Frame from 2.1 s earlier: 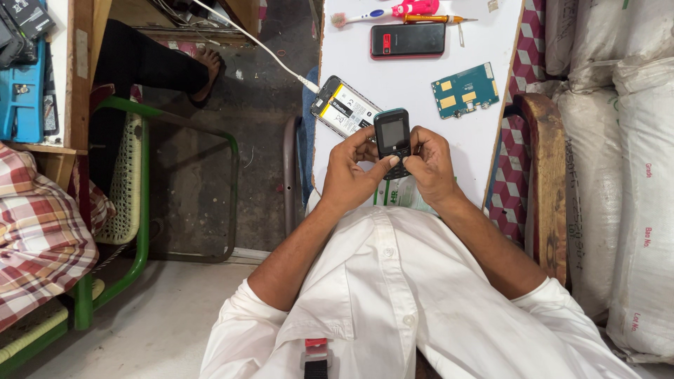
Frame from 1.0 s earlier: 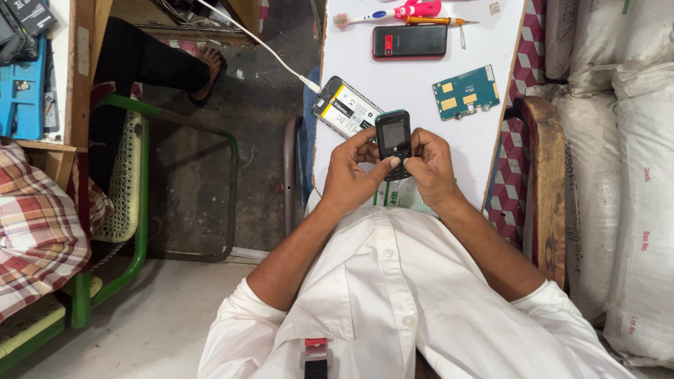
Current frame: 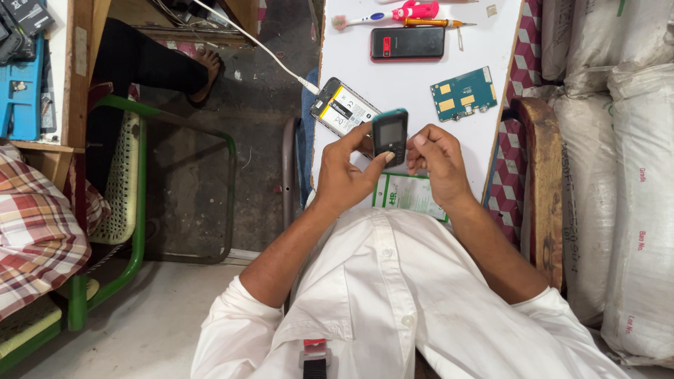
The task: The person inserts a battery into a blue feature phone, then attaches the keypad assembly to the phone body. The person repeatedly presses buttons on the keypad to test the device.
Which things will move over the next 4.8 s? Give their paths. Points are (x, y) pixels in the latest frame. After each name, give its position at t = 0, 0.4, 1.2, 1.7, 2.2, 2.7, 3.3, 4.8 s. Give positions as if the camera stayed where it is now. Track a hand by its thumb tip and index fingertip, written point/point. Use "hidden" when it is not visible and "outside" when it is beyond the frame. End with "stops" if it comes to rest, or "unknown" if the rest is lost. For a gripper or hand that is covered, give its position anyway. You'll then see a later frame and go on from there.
blue and black feature phone: (390, 138) (404, 165) (392, 147) (399, 148) (399, 148) (400, 148) (402, 146) hidden
left hand: (389, 157)/(376, 125) (391, 167)/(401, 167) (379, 157)/(371, 124) (393, 160)/(386, 131) (391, 160)/(386, 131) (390, 159)/(388, 129) (392, 160)/(389, 125) (363, 148)/(368, 133)
right hand: (418, 136)/(411, 148) (421, 153)/(397, 134) (401, 158)/(410, 115) (403, 163)/(414, 125) (401, 164)/(412, 126) (401, 166)/(414, 131) (401, 166)/(417, 131) unknown

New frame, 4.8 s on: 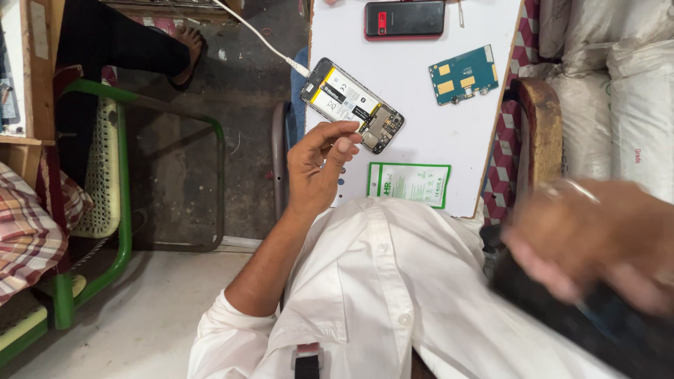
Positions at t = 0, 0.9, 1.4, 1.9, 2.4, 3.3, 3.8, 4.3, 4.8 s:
left hand: (350, 141)/(356, 125) (389, 159)/(380, 133) (389, 161)/(381, 136) (389, 160)/(382, 134) (386, 159)/(384, 133) (387, 157)/(384, 132) (388, 155)/(385, 130) (388, 153)/(386, 127) (388, 143)/(384, 134)

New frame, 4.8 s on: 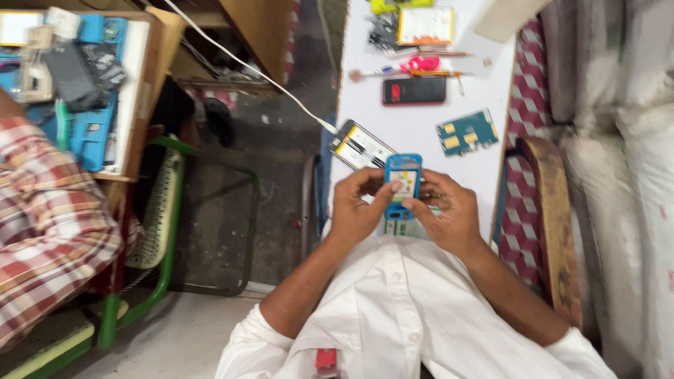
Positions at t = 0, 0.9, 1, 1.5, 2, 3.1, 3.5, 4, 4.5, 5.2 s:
blue and black feature phone: (401, 185) (394, 206) (406, 196) (466, 176) (463, 176) (440, 167) (437, 167) stops
left hand: (397, 186)/(394, 178) (400, 195)/(392, 196) (401, 191)/(405, 189) (426, 202)/(434, 173) (429, 193)/(426, 181) (420, 199)/(416, 178) (417, 197)/(413, 178) stops
right hand: (406, 201)/(414, 172) (399, 216)/(401, 163) (407, 206)/(412, 154) (474, 165)/(443, 152) (464, 179)/(435, 162) (461, 161)/(422, 157) (458, 162)/(419, 160) (458, 161)/(417, 159) (456, 163)/(412, 163) (453, 162)/(413, 162)

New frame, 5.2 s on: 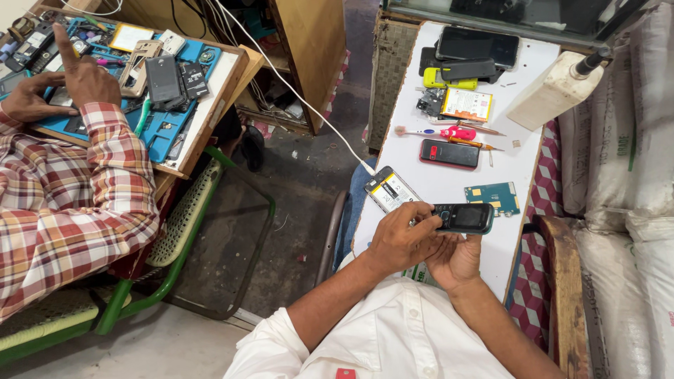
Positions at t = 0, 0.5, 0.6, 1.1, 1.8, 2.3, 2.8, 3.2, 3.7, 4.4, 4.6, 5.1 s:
blue and black feature phone: (457, 218) (458, 218) (458, 218) (457, 217) (458, 215) (458, 215) (460, 212) (460, 212) (461, 213) (465, 216) (465, 218) (476, 217)
right hand: (474, 217)/(436, 211) (474, 216)/(439, 210) (475, 217)/(440, 210) (475, 216)/(442, 211) (477, 215)/(439, 210) (478, 215)/(434, 207) (476, 212)/(436, 206) (476, 211)/(436, 207) (476, 211)/(440, 207) (479, 215)/(446, 206) (478, 220)/(444, 211) (481, 222)/(447, 204)

